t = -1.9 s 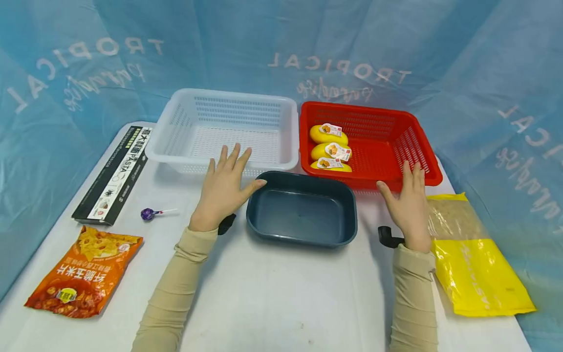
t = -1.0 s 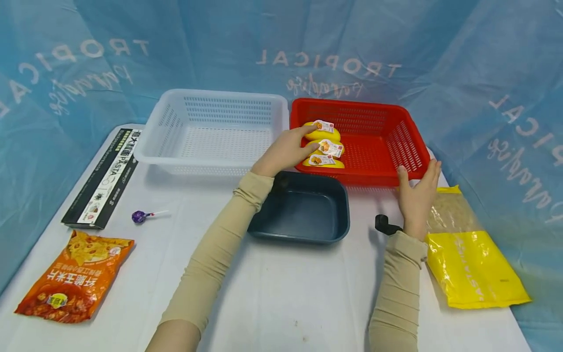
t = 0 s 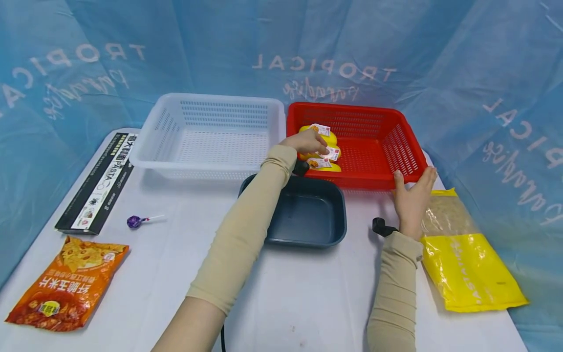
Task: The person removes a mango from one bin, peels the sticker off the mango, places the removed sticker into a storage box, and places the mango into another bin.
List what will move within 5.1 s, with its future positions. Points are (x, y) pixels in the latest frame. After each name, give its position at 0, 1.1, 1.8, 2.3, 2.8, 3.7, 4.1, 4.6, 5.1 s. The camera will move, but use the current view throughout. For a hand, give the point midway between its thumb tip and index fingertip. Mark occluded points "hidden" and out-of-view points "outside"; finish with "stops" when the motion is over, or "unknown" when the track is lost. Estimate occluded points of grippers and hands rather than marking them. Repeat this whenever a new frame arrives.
yellow mango: (321, 167) (321, 167) (321, 167) hidden hidden (334, 153) (333, 153) (325, 155) (312, 180)
white fruit sticker: (319, 163) (319, 163) hidden hidden hidden (332, 144) (329, 145) (317, 149) (304, 176)
left hand: (322, 150) (324, 160) (318, 164) unknown

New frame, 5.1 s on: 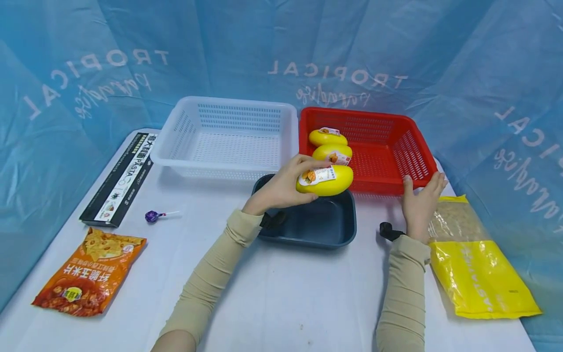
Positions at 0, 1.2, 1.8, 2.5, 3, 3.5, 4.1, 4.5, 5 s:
yellow mango: (325, 180) (310, 240) (304, 272) (295, 272) stops
white fruit sticker: (317, 176) (301, 237) (297, 268) (291, 268) (287, 266) (287, 265) (286, 271) (285, 273) (309, 244)
left hand: (317, 182) (300, 243) (295, 271) (288, 270) (282, 267) stops
right hand: (418, 174) (412, 176) (411, 177) (370, 168) (309, 212) (283, 253) (277, 259) (278, 263) (306, 229)

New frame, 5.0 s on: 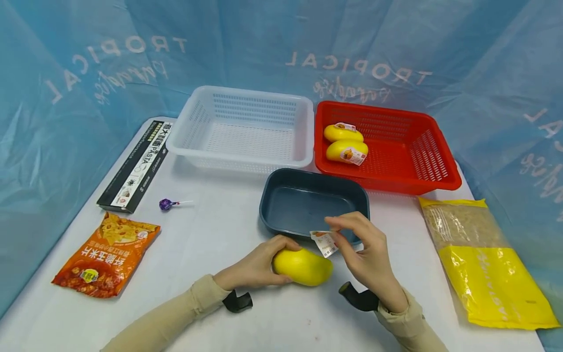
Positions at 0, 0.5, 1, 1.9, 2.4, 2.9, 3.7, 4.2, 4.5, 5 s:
white fruit sticker: (324, 242) (327, 227) (329, 203) (337, 200) (338, 207) (331, 213) stops
right hand: (322, 227) (323, 217) (329, 197) (339, 189) (336, 201) (326, 209) (325, 205) (323, 204) (318, 212) (304, 248)

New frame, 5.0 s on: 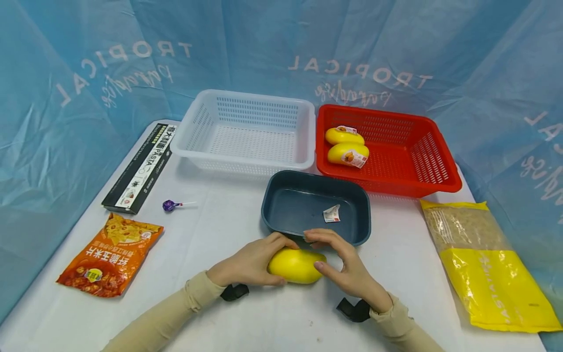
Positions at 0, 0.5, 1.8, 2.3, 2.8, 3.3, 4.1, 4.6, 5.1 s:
yellow mango: (297, 265) (297, 265) (299, 262) (297, 264) (297, 264) (297, 265) (296, 266) (296, 267) (286, 270)
left hand: (286, 263) (287, 264) (278, 240) (264, 213) (239, 187) (211, 163) (183, 147) stops
right hand: (305, 248) (314, 250) (296, 263) (292, 263) (291, 265) (291, 265) (291, 265) (290, 266) (280, 269)

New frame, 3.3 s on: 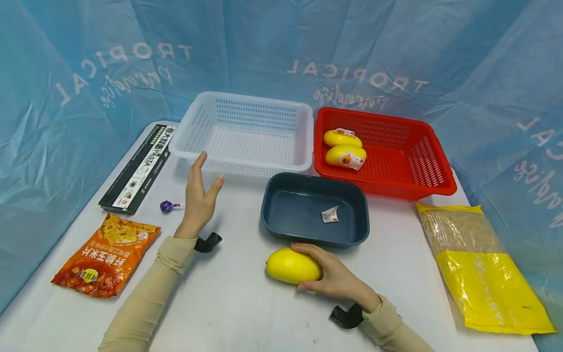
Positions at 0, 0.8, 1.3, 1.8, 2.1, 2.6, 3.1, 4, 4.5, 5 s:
yellow mango: (294, 266) (293, 267) (293, 268) (283, 271) (281, 255) (285, 199) (286, 164) (272, 144) (269, 148) (272, 156)
left hand: (210, 163) (182, 147) stops
right hand: (288, 266) (288, 266) (287, 267) (277, 270) (277, 255) (279, 199) (281, 164) (269, 142) (262, 147) (262, 153)

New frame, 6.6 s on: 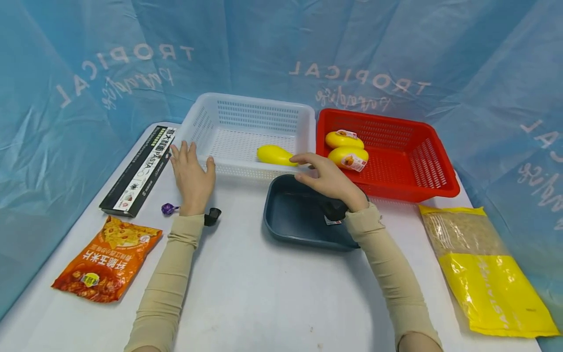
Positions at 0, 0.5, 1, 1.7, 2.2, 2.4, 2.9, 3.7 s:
left hand: (197, 150) (227, 156) (263, 176) (292, 188) (328, 176) (336, 168) (353, 145) unknown
right hand: (287, 170) (310, 178) (349, 169) (440, 170) (440, 179) stops

